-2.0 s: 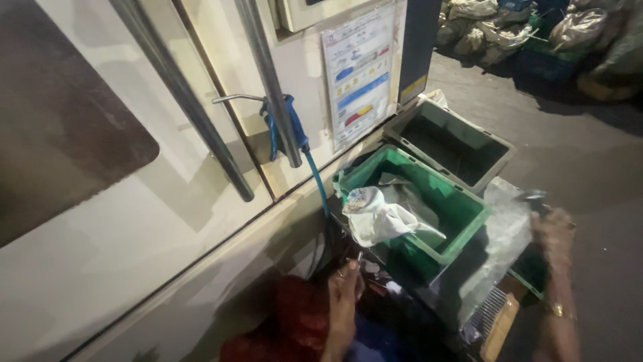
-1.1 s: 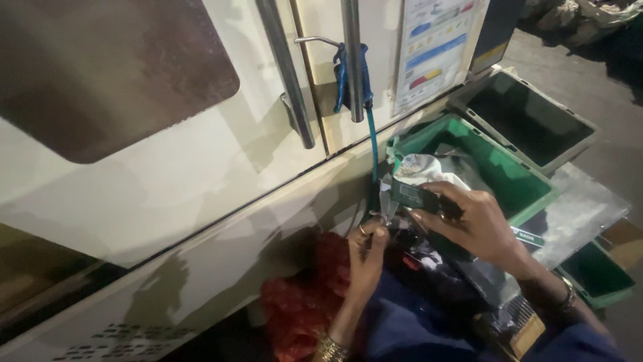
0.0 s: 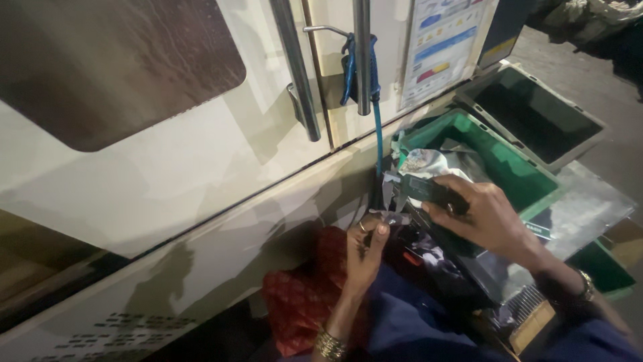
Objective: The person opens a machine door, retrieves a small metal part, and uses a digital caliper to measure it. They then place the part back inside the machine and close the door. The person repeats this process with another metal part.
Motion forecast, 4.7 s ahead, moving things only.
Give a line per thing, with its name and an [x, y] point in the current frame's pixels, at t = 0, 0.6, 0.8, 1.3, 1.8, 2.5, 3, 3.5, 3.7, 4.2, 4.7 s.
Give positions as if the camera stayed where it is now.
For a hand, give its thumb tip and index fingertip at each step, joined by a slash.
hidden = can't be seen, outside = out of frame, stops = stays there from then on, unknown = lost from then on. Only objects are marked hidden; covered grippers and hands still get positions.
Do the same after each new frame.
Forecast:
green digital caliper: [447, 198] [441, 210] [441, 209] [435, 215] [434, 215] [437, 204] [439, 211] [440, 213] [440, 214] [441, 213] [460, 176]
slim steel rod: [378, 221] [360, 217] [363, 229] [366, 239] [366, 240] [369, 229] [369, 237] [370, 241] [370, 241] [370, 241] [349, 214]
left hand: [384, 226]/[398, 223] [378, 228]/[380, 237] [374, 232]/[368, 227] [370, 246]/[370, 227] [370, 247]/[374, 228] [370, 229]/[382, 227] [367, 243]/[370, 228] [369, 249]/[378, 233] [370, 248]/[379, 234] [370, 249]/[380, 234] [352, 216]/[369, 209]
right hand: [430, 214]/[434, 182] [426, 228]/[421, 188] [425, 236]/[423, 189] [417, 249]/[414, 197] [418, 248]/[413, 197] [418, 224]/[416, 187] [424, 241]/[418, 194] [425, 251]/[418, 198] [424, 251]/[418, 197] [424, 252]/[419, 197] [432, 189]/[443, 156]

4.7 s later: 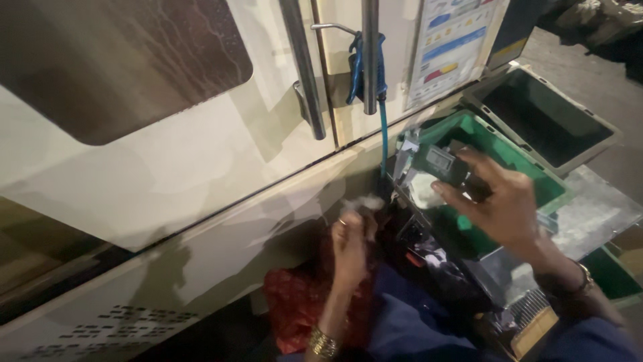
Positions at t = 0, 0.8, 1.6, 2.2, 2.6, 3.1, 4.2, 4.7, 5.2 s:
green digital caliper: [467, 178] [403, 230] [396, 234] [399, 235] [399, 233] [399, 232] [399, 231] [409, 236] hidden
slim steel rod: [354, 214] [346, 207] [321, 206] [324, 198] [321, 192] [320, 190] [318, 190] [317, 193] [301, 206]
left hand: [356, 217]/[373, 210] [320, 210]/[350, 196] [308, 191]/[317, 179] [316, 179]/[328, 173] [314, 171]/[332, 158] [310, 169]/[330, 155] [308, 169]/[327, 159] [306, 172]/[319, 162] [300, 188]/[305, 183]
right hand: [439, 191]/[451, 158] [393, 265]/[376, 221] [385, 258]/[375, 225] [387, 260]/[374, 227] [386, 258]/[370, 225] [387, 259]/[371, 223] [388, 258]/[371, 223] [402, 257]/[386, 230] unknown

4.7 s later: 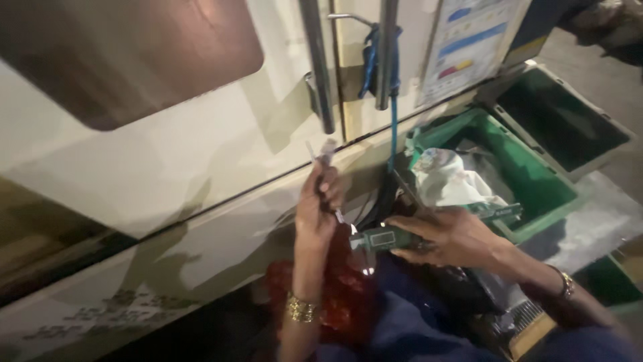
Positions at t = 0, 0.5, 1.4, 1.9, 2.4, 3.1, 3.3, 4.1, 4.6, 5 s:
slim steel rod: [325, 185] [309, 197] [272, 14] [183, 50] [34, 97] outside outside outside outside outside
slim steel rod: hidden hidden hidden hidden hidden [154, 9] [169, 10] [176, 13] [150, 6] [163, 6]
sliding machine door with window and bar handle: [219, 76] [219, 76] [201, 84] [120, 105] outside outside outside outside outside outside
left hand: [316, 163]/[329, 153] [309, 179]/[314, 175] [281, 3]/[298, 21] [187, 36]/[213, 53] [33, 85]/[77, 71] outside/[33, 107] outside/[30, 101] outside/[14, 89] outside/[25, 106] outside/[19, 92]

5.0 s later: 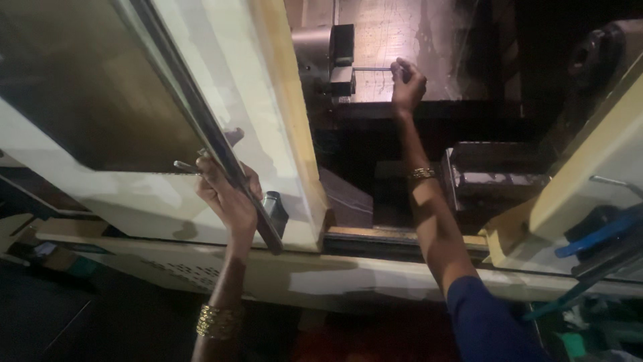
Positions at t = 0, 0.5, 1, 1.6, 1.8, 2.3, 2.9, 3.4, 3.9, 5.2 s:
slim steel rod: [193, 169] [193, 172] [196, 167] [198, 170] [196, 168] [201, 160] [223, 148] [328, 155] [478, 160] [526, 177]
slim steel rod: [377, 68] [369, 68] [364, 67] [358, 67] [355, 69] [350, 71] [350, 71] hidden hidden hidden
sliding machine door with window and bar handle: [159, 156] [158, 158] [163, 153] [162, 157] [161, 157] [161, 155] [193, 153] [274, 162] [382, 164] [414, 165]
left hand: [203, 162]/[242, 143] [202, 162]/[241, 142] [204, 159]/[241, 138] [202, 159]/[241, 137] [201, 159]/[241, 138] [206, 157]/[249, 166] [225, 149]/[266, 164] [331, 155]/[378, 143] [495, 158]/[515, 155] [547, 172]/[553, 178]
right hand: [393, 63]/[400, 58] [385, 62]/[389, 60] [369, 68]/[374, 61] [358, 88]/[370, 64] [357, 90]/[369, 65] [346, 109]/[362, 77] outside outside outside outside

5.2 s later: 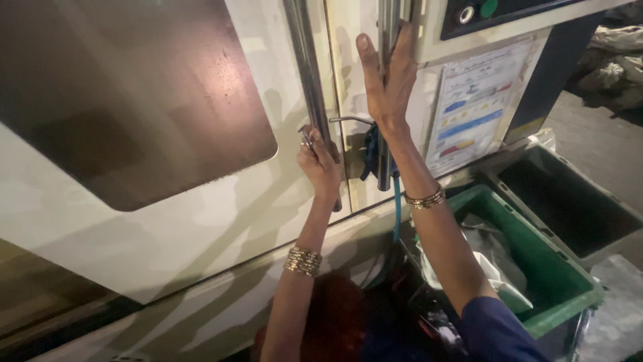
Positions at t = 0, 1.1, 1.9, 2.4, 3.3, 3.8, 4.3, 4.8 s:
slim steel rod: [307, 141] [296, 189] [359, 272] [382, 259] [355, 263] [357, 260] [359, 260] [379, 268]
sliding machine door with window and bar handle: [231, 161] [247, 152] stops
left hand: [314, 132]/[324, 135] [302, 190]/[307, 173] [347, 268]/[353, 253] [339, 266]/[339, 253] [344, 261]/[343, 245] [331, 260]/[336, 253] [329, 254]/[335, 243] [368, 268]/[370, 258]
right hand: [364, 39]/[384, 32] [381, 224]/[391, 199] [372, 282]/[367, 268] [388, 267]/[380, 258] [376, 267]/[368, 256] [369, 266]/[373, 256] [372, 272]/[374, 261] [389, 280]/[375, 258]

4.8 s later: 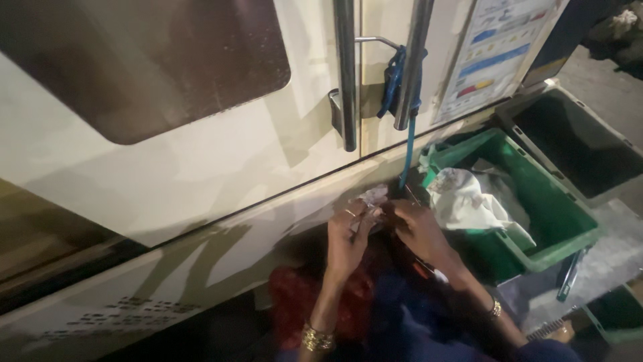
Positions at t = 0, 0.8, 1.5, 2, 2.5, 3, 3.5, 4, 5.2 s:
slim steel rod: [385, 214] [485, 178] hidden hidden hidden hidden hidden hidden hidden
left hand: [376, 212]/[378, 202] [339, 201]/[344, 196] [338, 197]/[340, 196] [336, 200]/[337, 191] [329, 204]/[331, 196] [332, 205]/[333, 196] [327, 209]/[331, 200] [334, 206]/[336, 198] [342, 217]/[348, 210]
right hand: [395, 227]/[382, 204] [479, 180]/[475, 178] [571, 179]/[583, 177] [562, 179]/[566, 183] [587, 173]/[584, 170] [563, 172]/[581, 171] [567, 171]/[581, 173] [581, 157]/[594, 150] [546, 288]/[553, 284]

